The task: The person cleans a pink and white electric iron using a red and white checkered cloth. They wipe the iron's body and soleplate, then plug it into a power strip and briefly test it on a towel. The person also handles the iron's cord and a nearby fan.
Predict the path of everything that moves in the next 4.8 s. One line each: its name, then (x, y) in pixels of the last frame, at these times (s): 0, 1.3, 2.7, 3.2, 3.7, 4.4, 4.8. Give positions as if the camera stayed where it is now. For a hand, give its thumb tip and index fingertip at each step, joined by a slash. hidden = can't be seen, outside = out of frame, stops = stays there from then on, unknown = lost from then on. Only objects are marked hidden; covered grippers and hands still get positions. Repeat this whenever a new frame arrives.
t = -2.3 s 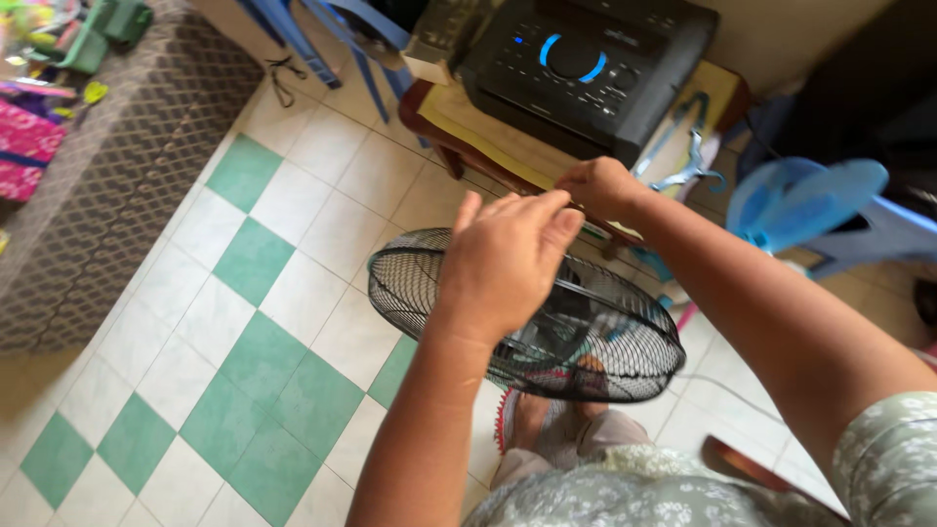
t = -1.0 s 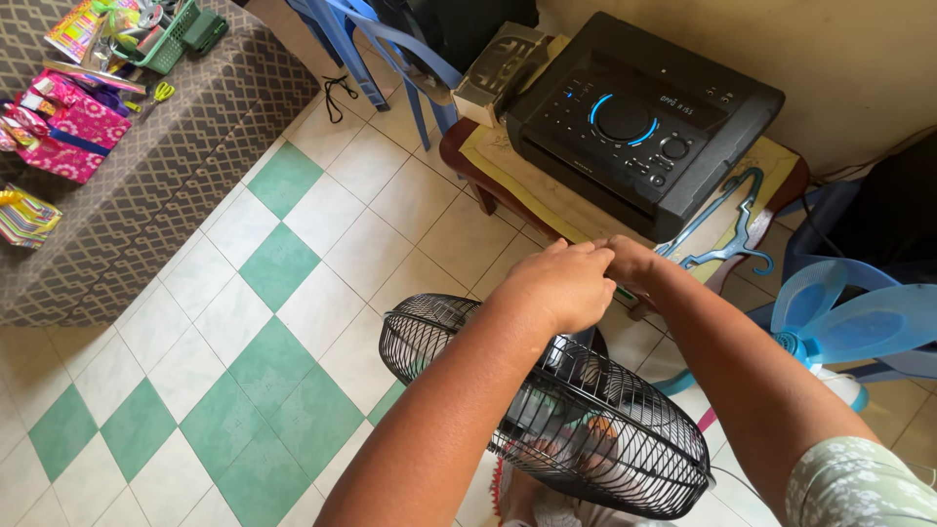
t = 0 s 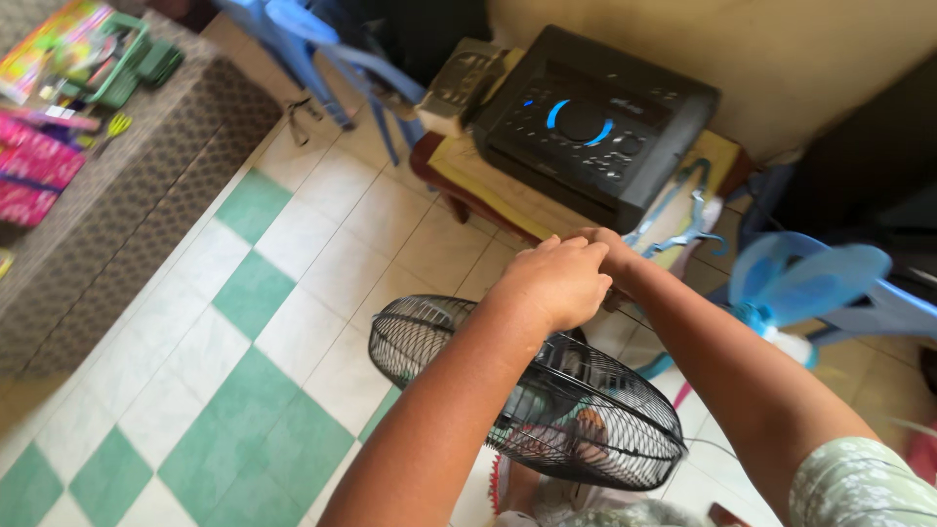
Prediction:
fan's grey cord with plug: (710, 445) (710, 445) outside outside outside outside outside
left hand: (605, 281)/(596, 261) outside outside outside outside outside outside
right hand: (564, 256)/(558, 244) outside outside outside outside outside outside

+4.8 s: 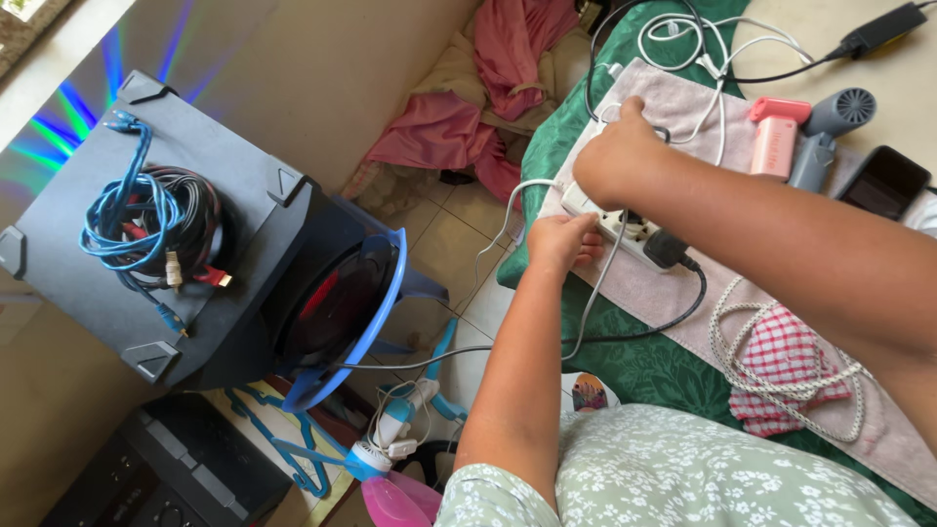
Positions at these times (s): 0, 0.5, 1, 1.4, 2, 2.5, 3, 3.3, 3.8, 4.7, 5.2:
fan's grey cord with plug: (615, 234) (603, 256) (664, 272) (673, 293) (605, 277) (577, 277) (575, 282) (536, 271) (524, 253) (549, 264) (516, 277)
iron's braided cord with plug: (761, 359) (761, 359) (761, 359) (722, 318) (706, 295) (756, 265) (617, 262) (603, 272) (599, 263) (599, 277) (634, 268)
left hand: (593, 214)/(592, 229) (574, 233)/(581, 254) (651, 327)/(659, 333) (682, 323)/(687, 319) (638, 295)/(638, 280) (610, 295)/(603, 274) (616, 283)/(631, 258) (595, 271)/(597, 242) (591, 254)/(584, 224) (605, 270)/(607, 250) (571, 269)/(535, 241)
right hand: (618, 188)/(615, 186) (613, 274)/(626, 259) (693, 271)/(690, 280) (763, 283)/(760, 277) (711, 249)/(714, 235) (709, 222)/(701, 194) (577, 179)/(574, 164) (619, 189)/(614, 180) (615, 208)/(617, 192) (632, 196)/(627, 201) (632, 188)/(629, 161)

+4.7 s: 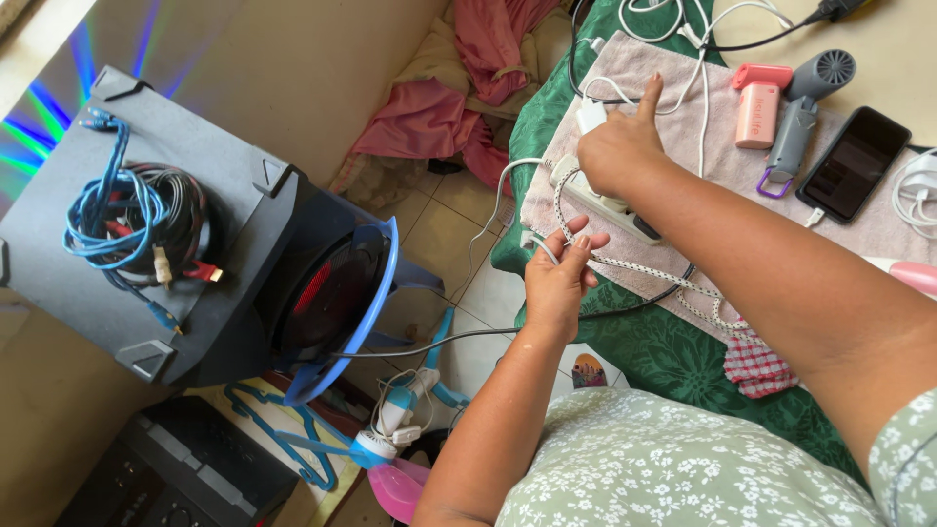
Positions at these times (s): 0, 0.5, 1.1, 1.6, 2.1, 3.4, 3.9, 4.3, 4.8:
pink and white electric iron: (908, 278) (908, 278) (908, 278) (908, 278) outside (930, 275) outside stops
fan's grey cord with plug: (530, 239) (502, 253) (682, 301) (726, 305) (771, 321) (872, 357) (822, 349) (580, 508) outside
iron's braided cord with plug: (586, 252) (723, 259) stops
left hand: (584, 239)/(585, 220) (550, 240)/(515, 218) (727, 341)/(718, 291) (735, 336)/(737, 293) (769, 361)/(767, 334) (822, 368)/(805, 355) (774, 352)/(755, 349) (582, 450)/(557, 436) outside
right hand: (606, 167)/(602, 172) (603, 157)/(598, 131) (812, 327)/(811, 312) outside outside outside (893, 306)/(910, 293) (644, 496)/(596, 470) outside

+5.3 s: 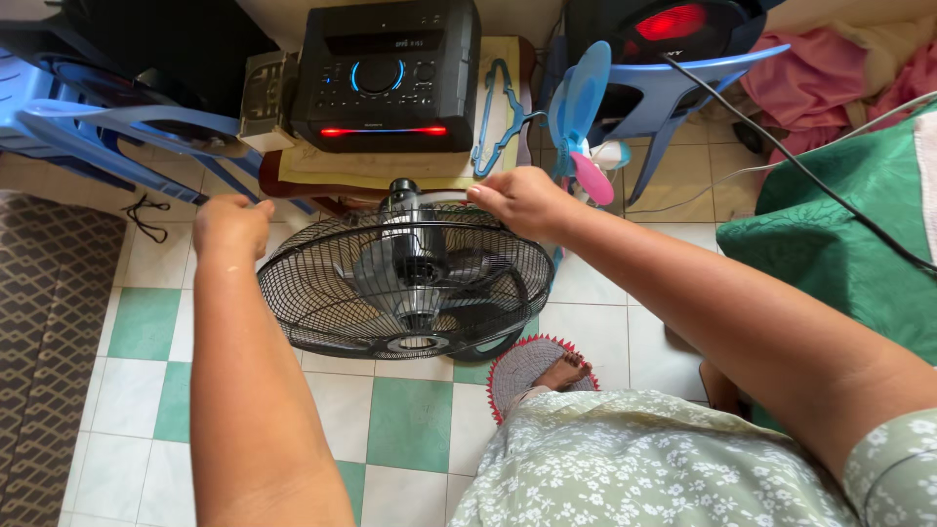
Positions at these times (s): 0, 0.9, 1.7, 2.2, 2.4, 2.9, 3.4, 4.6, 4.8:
fan's grey cord with plug: (439, 196) hidden hidden (690, 343) stops
left hand: (268, 208)/(243, 206) (687, 209)/(680, 173) outside outside outside outside outside outside outside
right hand: (472, 194)/(472, 196) (689, 233)/(677, 202) outside outside outside outside outside outside outside

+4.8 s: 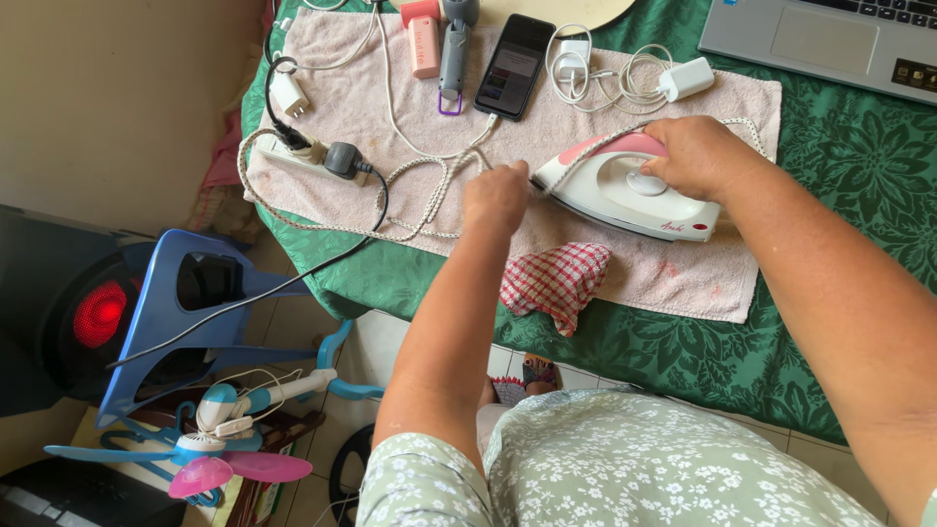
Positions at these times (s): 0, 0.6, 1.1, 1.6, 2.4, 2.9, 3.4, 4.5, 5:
left hand: (517, 183)/(514, 177) (503, 137)/(505, 135) (534, 174)/(540, 149) (553, 194)/(578, 150) (594, 218)/(599, 159) (603, 205)/(603, 149) (601, 203)/(601, 149) (599, 203)/(603, 152) (579, 214)/(602, 151)
right hand: (643, 172)/(641, 144) (643, 174)/(635, 146) (639, 172)/(634, 148) (636, 192)/(630, 158) (634, 192)/(632, 159) (635, 182)/(632, 147) (643, 194)/(631, 156) (629, 193)/(671, 184) (640, 197)/(644, 182)

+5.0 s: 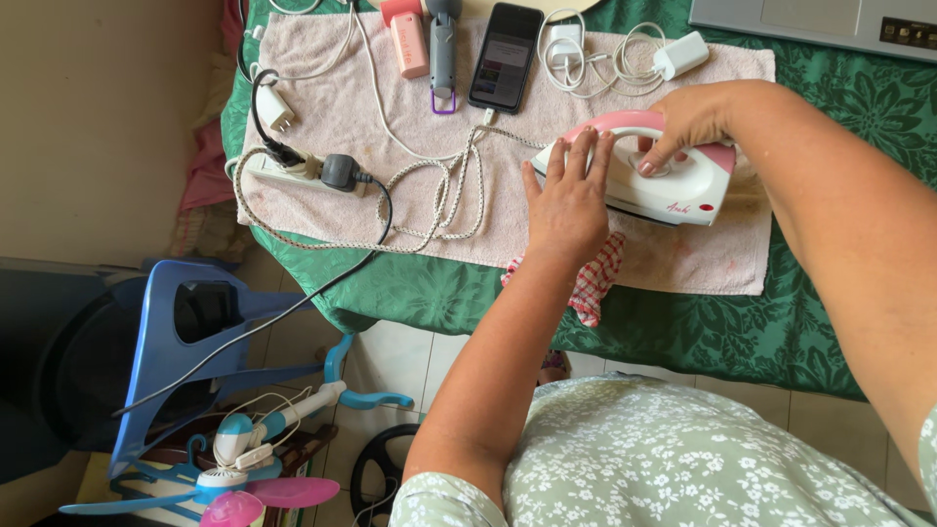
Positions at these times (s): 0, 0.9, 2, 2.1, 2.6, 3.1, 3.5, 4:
left hand: (587, 197)/(604, 130) (591, 200)/(607, 133) (601, 147)/(594, 119) stops
right hand: (646, 172)/(647, 157) (638, 174)/(679, 161) (648, 152)/(664, 117) (663, 138)/(676, 109) (735, 184)/(778, 135) (714, 202)/(768, 142) (714, 200)/(781, 138) (726, 185)/(768, 130)

